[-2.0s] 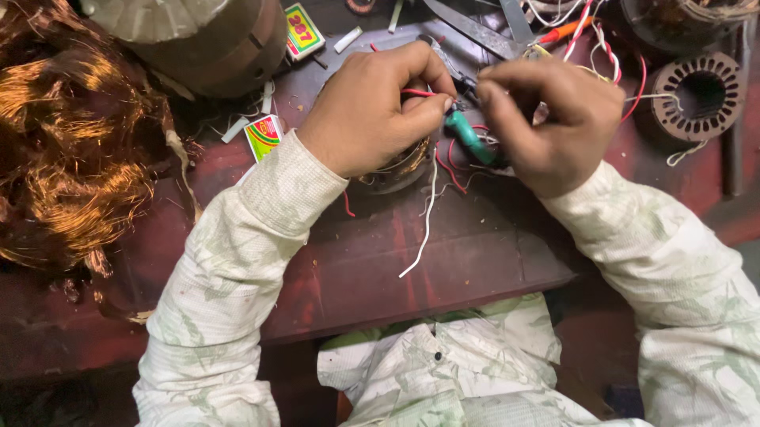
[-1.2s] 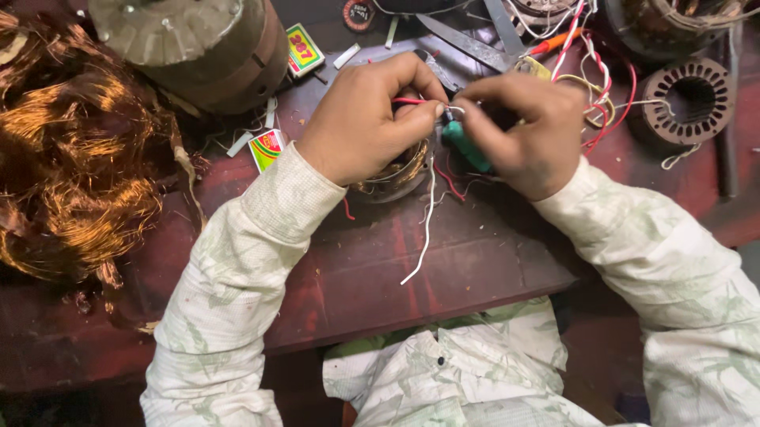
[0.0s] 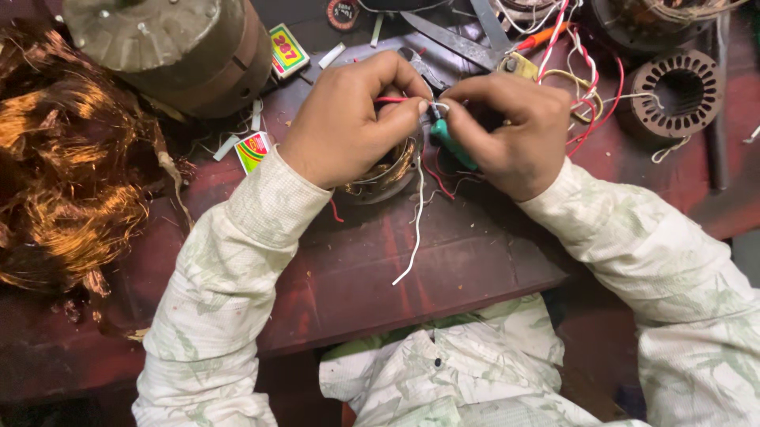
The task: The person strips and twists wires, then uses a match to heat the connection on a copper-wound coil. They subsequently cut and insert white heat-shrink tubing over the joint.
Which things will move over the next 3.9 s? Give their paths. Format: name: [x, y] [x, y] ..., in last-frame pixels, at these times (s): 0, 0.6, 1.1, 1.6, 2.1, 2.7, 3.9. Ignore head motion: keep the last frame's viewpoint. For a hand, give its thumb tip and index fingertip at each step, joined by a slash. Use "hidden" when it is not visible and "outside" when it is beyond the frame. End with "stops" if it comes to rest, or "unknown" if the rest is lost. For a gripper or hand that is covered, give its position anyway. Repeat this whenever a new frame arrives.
right hand: [450, 102]/[455, 96] [448, 95]/[455, 90] [452, 101]/[459, 96] [441, 121]/[441, 107] [452, 95]/[454, 92] [441, 143]/[439, 132] [465, 96]/[462, 78]

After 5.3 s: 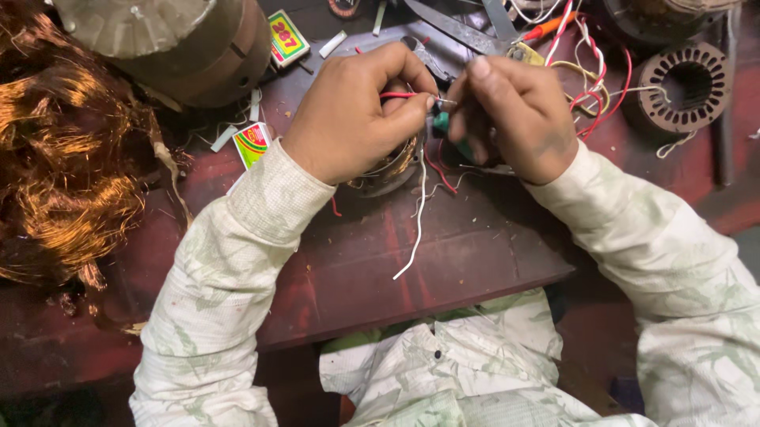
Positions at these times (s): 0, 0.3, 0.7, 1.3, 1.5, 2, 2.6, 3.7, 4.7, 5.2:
left hand: [426, 103]/[418, 92] [425, 98]/[417, 88] [429, 99]/[417, 86] [427, 98]/[419, 88] [424, 103]/[415, 93] [429, 96]/[418, 86] [434, 95]/[423, 84] [436, 99]/[426, 75] [395, 142]/[396, 114] [362, 142]/[327, 119]
right hand: [475, 74]/[454, 105] [445, 105]/[454, 84] [466, 77]/[460, 121] [442, 99]/[457, 93] [447, 87]/[460, 90] [450, 75]/[458, 102] [470, 82]/[466, 77] outside/[515, 60] [432, 146]/[427, 113] [428, 153]/[426, 121]

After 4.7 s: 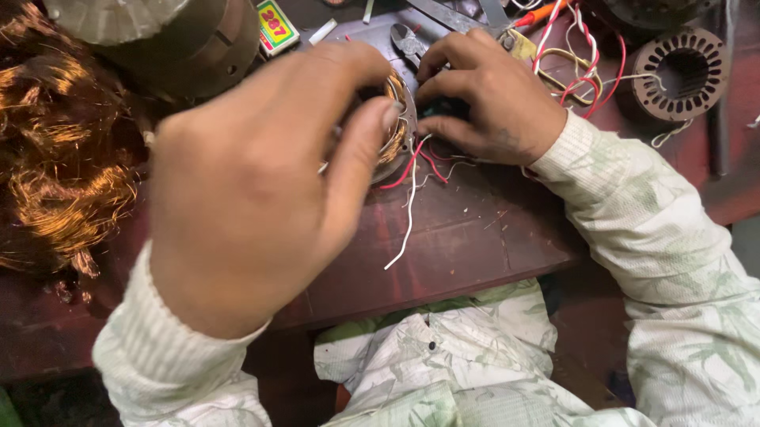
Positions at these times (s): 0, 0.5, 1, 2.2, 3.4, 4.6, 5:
short red wire: hidden hidden [345, 47] [325, 22] [403, 23] [424, 64] [426, 57]
cutting pliers with teal grip: [411, 50] [411, 50] [411, 50] [411, 50] [469, 67] [476, 81] [475, 76]
left hand: [374, 117]/[373, 88] [338, 114]/[300, 90] [353, 105]/[318, 81] outside [388, 36]/[385, 22] [408, 64]/[389, 67] [401, 59]/[391, 59]
right hand: [426, 133]/[421, 100] [423, 140]/[420, 108] [419, 134]/[420, 104] [425, 134]/[455, 95] [483, 93]/[469, 48] [488, 95]/[490, 67] [491, 95]/[490, 71]

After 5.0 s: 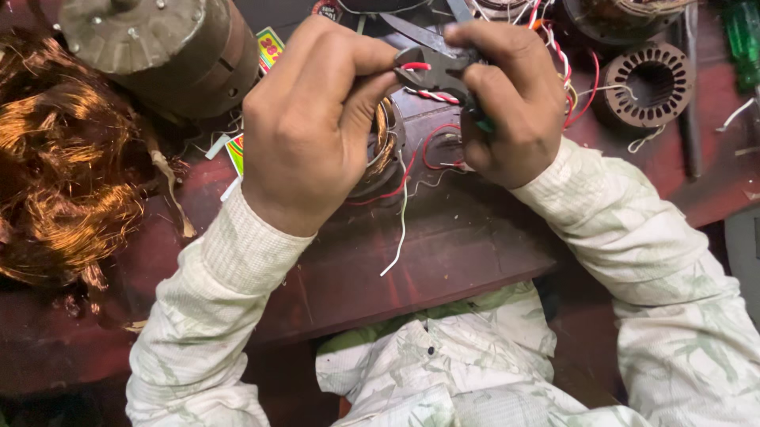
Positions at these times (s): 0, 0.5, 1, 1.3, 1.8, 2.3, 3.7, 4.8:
short red wire: [411, 65] [409, 72] [427, 83] [421, 100] [389, 132] [323, 66] hidden [229, 246]
cutting pliers with teal grip: [458, 82] [456, 91] [468, 94] [460, 125] [449, 106] [431, 68] [414, 86] [414, 86]
left hand: [388, 67]/[378, 68] [386, 75]/[372, 76] [402, 96]/[387, 90] [450, 128]/[384, 115] [395, 106]/[365, 115] [345, 95]/[310, 39] [349, 264]/[330, 242] [262, 172]/[251, 129]
right hand: [477, 100]/[474, 78] [469, 117]/[470, 90] [455, 104]/[478, 88] [460, 148]/[453, 130] [446, 173]/[415, 132] [446, 101]/[446, 64] [423, 127]/[428, 87] [440, 94]/[438, 74]

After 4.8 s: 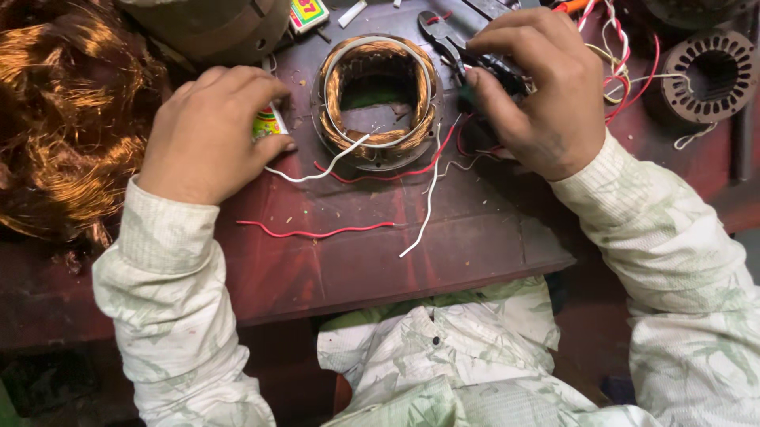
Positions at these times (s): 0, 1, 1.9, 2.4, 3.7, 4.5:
green and yellow matchbox: [268, 122] [422, 212] [399, 182] [382, 162] [375, 151] [403, 164]
matchstick: hidden hidden hidden hidden [454, 171] [436, 259]
left hand: [287, 144]/[281, 97] [416, 292]/[379, 212] [385, 225]/[373, 197] [367, 172]/[352, 166] [364, 168]/[349, 160] [419, 225]/[383, 126]
right hand: [488, 79]/[491, 57] [440, 244]/[434, 245] [447, 204]/[440, 189] [421, 200]/[435, 158] [483, 172]/[504, 154] [464, 266]/[467, 243]

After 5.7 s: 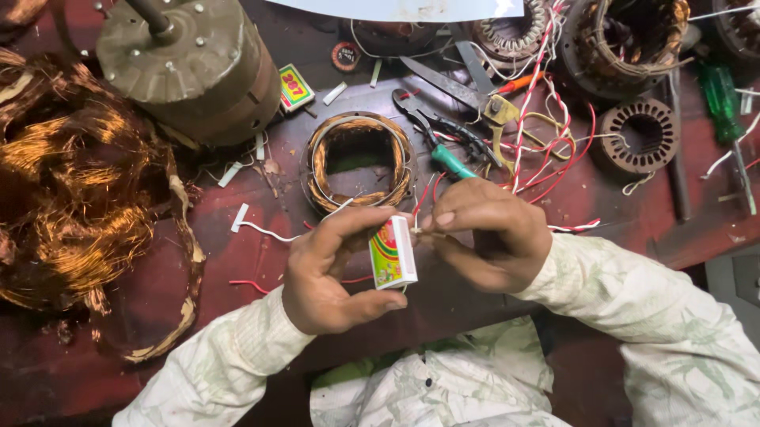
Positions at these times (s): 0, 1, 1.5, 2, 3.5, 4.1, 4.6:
green and yellow matchbox: [392, 251] [330, 210] [273, 141] [274, 148] [279, 164] stops
matchstick: [422, 231] [422, 219] [405, 231] [397, 236] [391, 229] [394, 239] [406, 263]
left hand: [400, 304]/[385, 210] [342, 250]/[312, 191] [288, 161]/[251, 137] [285, 171]/[258, 141] [290, 177]/[269, 158] stops
right hand: [436, 238]/[448, 219] [446, 216]/[442, 207] [423, 231]/[416, 217] [414, 237]/[405, 225] [412, 226]/[407, 216] [422, 233]/[415, 221] [433, 250]/[424, 243]

